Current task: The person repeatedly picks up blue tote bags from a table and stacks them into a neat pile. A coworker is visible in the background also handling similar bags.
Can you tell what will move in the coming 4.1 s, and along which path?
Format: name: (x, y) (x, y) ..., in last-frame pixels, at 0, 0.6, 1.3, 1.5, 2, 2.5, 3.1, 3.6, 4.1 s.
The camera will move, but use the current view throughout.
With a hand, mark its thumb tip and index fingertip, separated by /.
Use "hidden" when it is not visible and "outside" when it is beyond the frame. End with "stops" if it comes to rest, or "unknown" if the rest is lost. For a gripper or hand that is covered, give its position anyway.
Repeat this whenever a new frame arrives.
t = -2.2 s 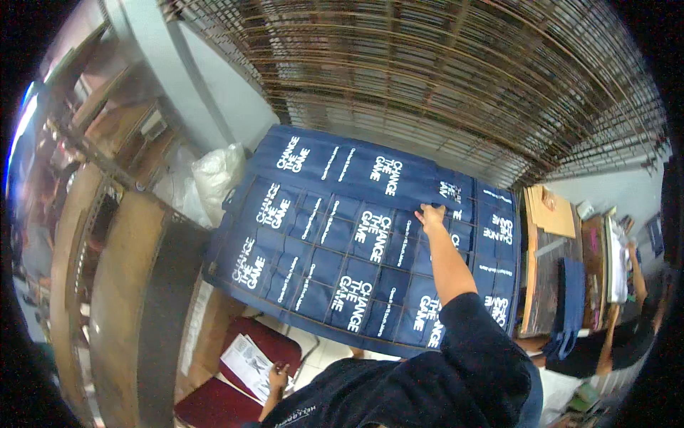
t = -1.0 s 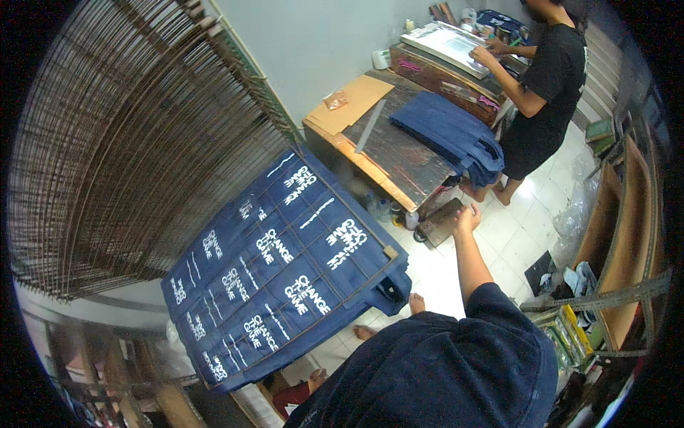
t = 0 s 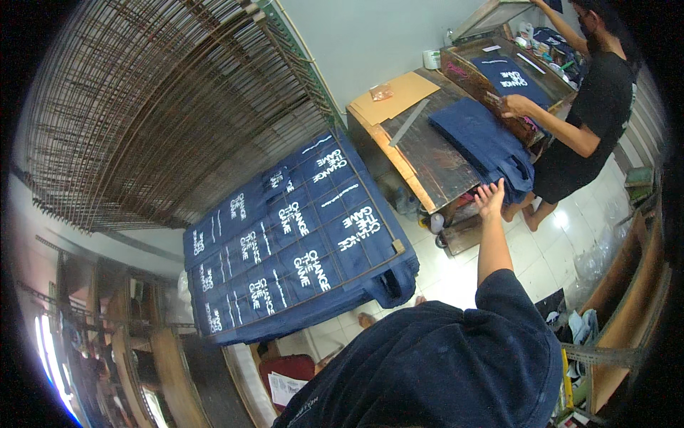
navy tote bag with white lettering: (511, 79) (465, 146) (363, 205) (327, 197) (277, 168) (286, 181) (284, 180) stops
left hand: (336, 359)/(331, 356) (334, 352)/(330, 351) (303, 237)/(327, 232) (282, 235)/(301, 230) (223, 222)/(229, 226) (264, 327)/(264, 329) (274, 336)/(272, 336) (276, 349)/(277, 348) (281, 355)/(282, 356)
right hand: (503, 178)/(491, 183) (489, 168)/(485, 171) (413, 178)/(422, 166) (383, 163)/(384, 160) (325, 158)/(327, 148) (331, 178)/(334, 166) (328, 178)/(334, 167) (321, 161)/(339, 155) (319, 159)/(337, 151)

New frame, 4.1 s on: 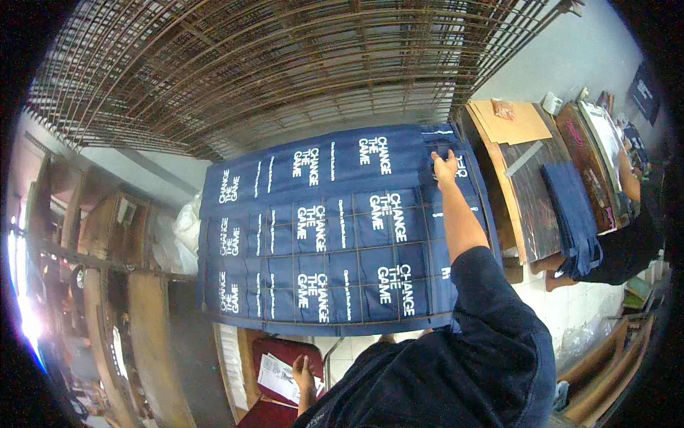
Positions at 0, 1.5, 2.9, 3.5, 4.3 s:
navy tote bag with white lettering: hidden hidden (615, 173) (553, 199) (504, 288)
left hand: (305, 357)/(303, 355) (313, 358)/(309, 354) (320, 355)/(318, 353) (345, 356)/(339, 350) (434, 352)/(405, 327)
right hand: (432, 152)/(449, 150) (426, 181)/(433, 172) (493, 183)/(494, 180) (560, 231)/(558, 229) (565, 209)/(561, 195)

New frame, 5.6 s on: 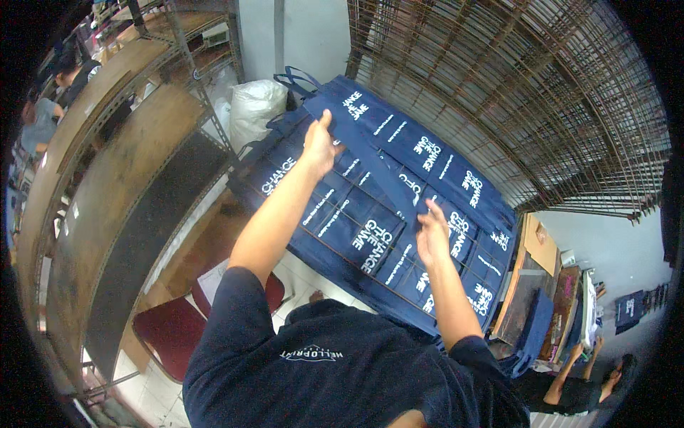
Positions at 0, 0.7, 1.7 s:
navy tote bag with white lettering: (366, 153) (322, 138) (323, 140)
left hand: (327, 109)/(336, 112) (222, 264)/(215, 261) (244, 309)/(240, 308)
right hand: (422, 218)/(426, 199) (344, 180)/(354, 167) (348, 180)/(358, 171)

